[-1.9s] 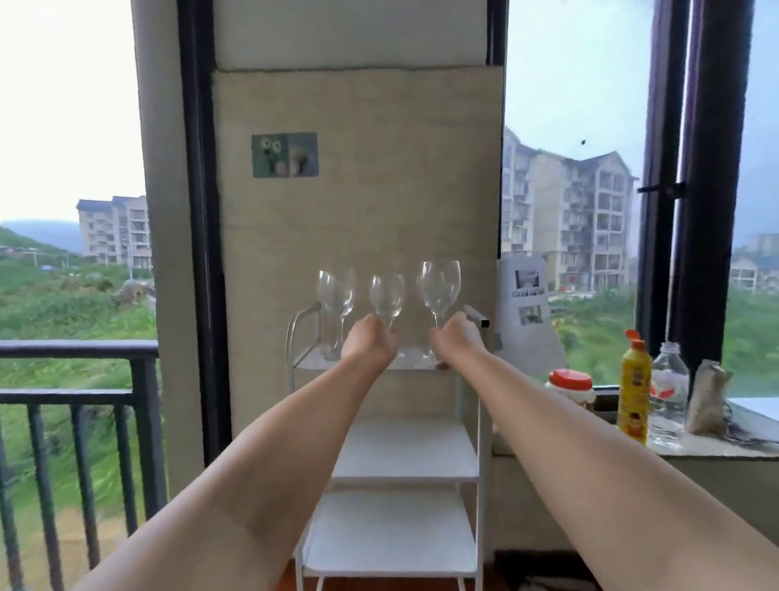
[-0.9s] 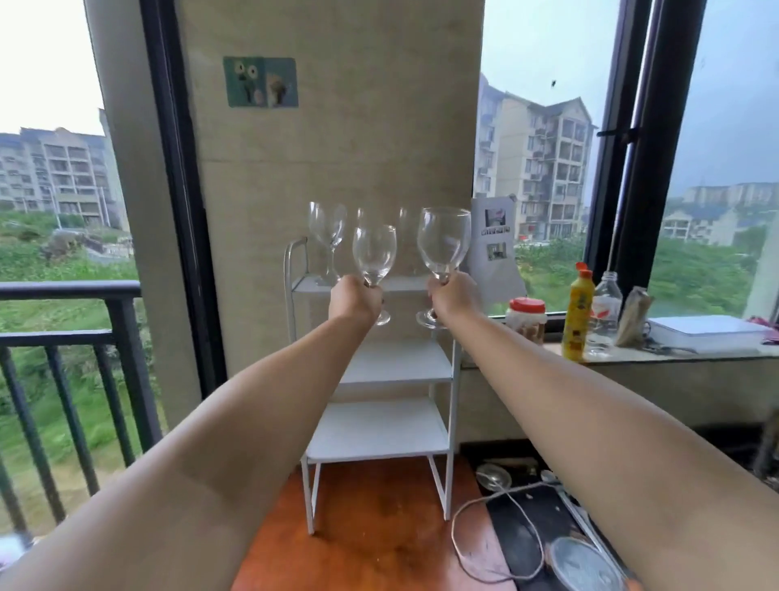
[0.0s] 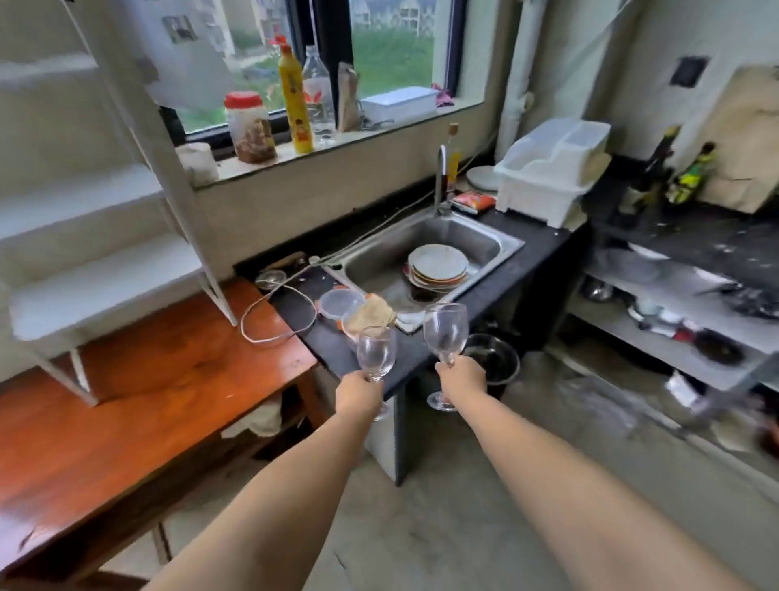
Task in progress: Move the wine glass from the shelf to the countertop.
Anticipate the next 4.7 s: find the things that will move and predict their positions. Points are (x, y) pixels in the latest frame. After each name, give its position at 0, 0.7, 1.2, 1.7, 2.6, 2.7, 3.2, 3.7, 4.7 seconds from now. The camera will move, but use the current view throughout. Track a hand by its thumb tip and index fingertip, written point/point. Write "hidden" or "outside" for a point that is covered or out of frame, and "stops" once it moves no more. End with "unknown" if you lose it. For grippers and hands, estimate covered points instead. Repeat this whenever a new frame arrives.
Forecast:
small clear wine glass: (376, 359) outside outside outside outside outside outside outside outside
large clear wine glass: (446, 344) outside outside outside outside outside outside outside outside
left hand: (377, 384)/(379, 389) outside outside outside outside outside outside outside outside
right hand: (439, 362)/(443, 367) outside outside outside outside outside outside outside outside

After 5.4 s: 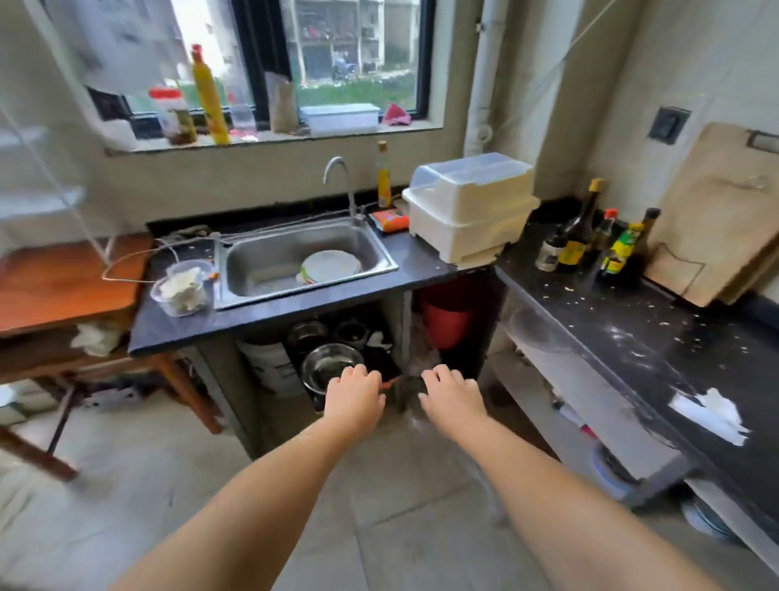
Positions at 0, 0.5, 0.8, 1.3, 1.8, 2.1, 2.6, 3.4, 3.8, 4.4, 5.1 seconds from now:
large clear wine glass: hidden outside outside outside outside outside outside outside (67, 219) (229, 377) (438, 559)
small clear wine glass: hidden outside outside outside outside outside outside outside (135, 225) (269, 440) outside
left hand: (384, 392)/(376, 381) (99, 346)/(96, 343) (31, 255)/(28, 253) outside outside outside outside outside (100, 244)/(100, 253) (239, 404)/(219, 410) (417, 585)/outside
right hand: (419, 391)/(427, 373) (145, 332)/(158, 320) (66, 248)/(77, 237) outside outside outside outside outside (126, 242)/(124, 245) (263, 445)/(256, 440) outside

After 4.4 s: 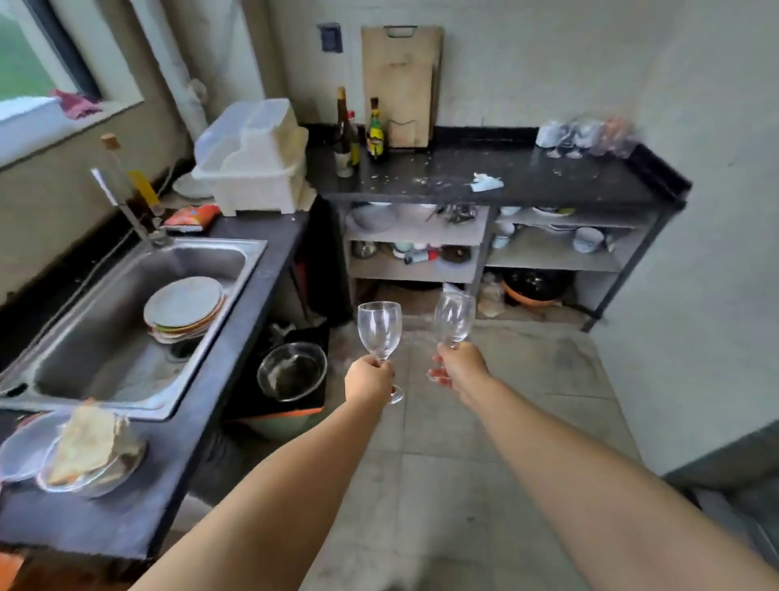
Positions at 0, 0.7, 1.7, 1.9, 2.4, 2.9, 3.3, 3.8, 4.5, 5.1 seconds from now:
large clear wine glass: (381, 340) (536, 282) (586, 168) (587, 156) (605, 139) (605, 143) (606, 142) (607, 138) (607, 138) hidden
small clear wine glass: (453, 325) (619, 292) (651, 178) (643, 162) (639, 143) (626, 150) (628, 147) (629, 141) (629, 141) hidden
left hand: (384, 366)/(392, 374) (536, 308)/(541, 313) (584, 186)/(589, 190) (585, 175)/(591, 176) (605, 155)/(607, 155) (604, 156)/(606, 156) (601, 154)/(595, 155) (592, 149)/(587, 148) (553, 164)/(543, 165) (526, 249)/(511, 255)
right hand: (440, 348)/(435, 350) (603, 309)/(596, 309) (638, 193)/(633, 195) (633, 176)/(629, 178) (631, 153)/(627, 159) (618, 161)/(615, 163) (620, 158)/(623, 159) (622, 153)/(627, 151) (580, 158)/(577, 154) (523, 222)/(510, 221)

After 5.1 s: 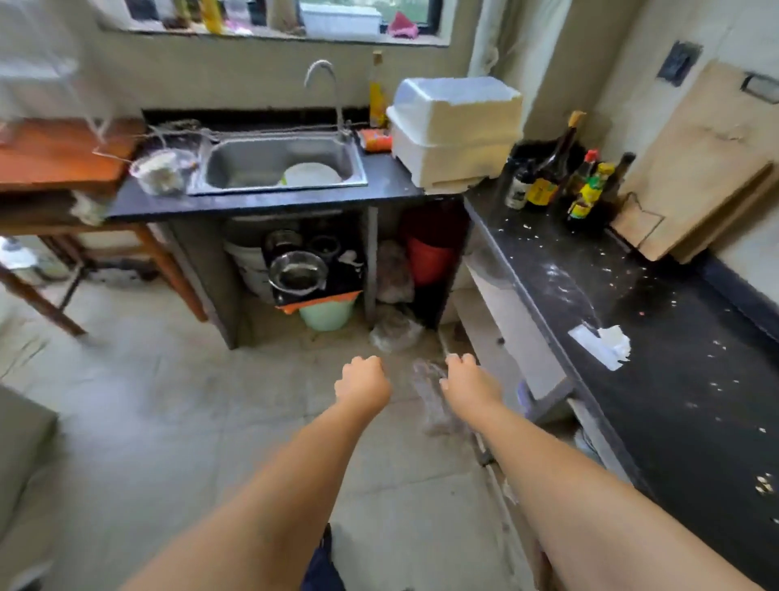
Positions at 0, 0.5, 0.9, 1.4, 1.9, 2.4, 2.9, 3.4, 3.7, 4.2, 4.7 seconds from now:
left hand: (377, 377)/(379, 369) (98, 377)/(116, 374) (2, 328)/(23, 326) outside outside outside outside outside outside outside outside
right hand: (444, 375)/(452, 363) (176, 359)/(191, 348) (63, 303)/(76, 296) (8, 148)/(20, 149) outside outside outside outside outside outside outside

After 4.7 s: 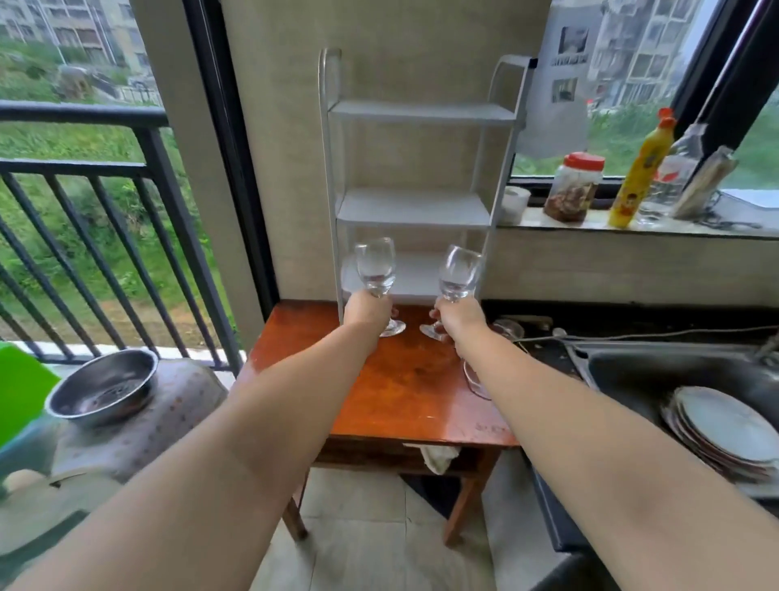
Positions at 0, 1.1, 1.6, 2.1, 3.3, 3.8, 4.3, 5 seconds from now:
small clear wine glass: (376, 274) outside outside hidden hidden hidden hidden hidden
small clear wine glass: (456, 281) outside outside hidden hidden hidden hidden hidden
left hand: (386, 301)/(398, 312) outside outside unknown
right hand: (441, 304)/(434, 311) outside outside unknown

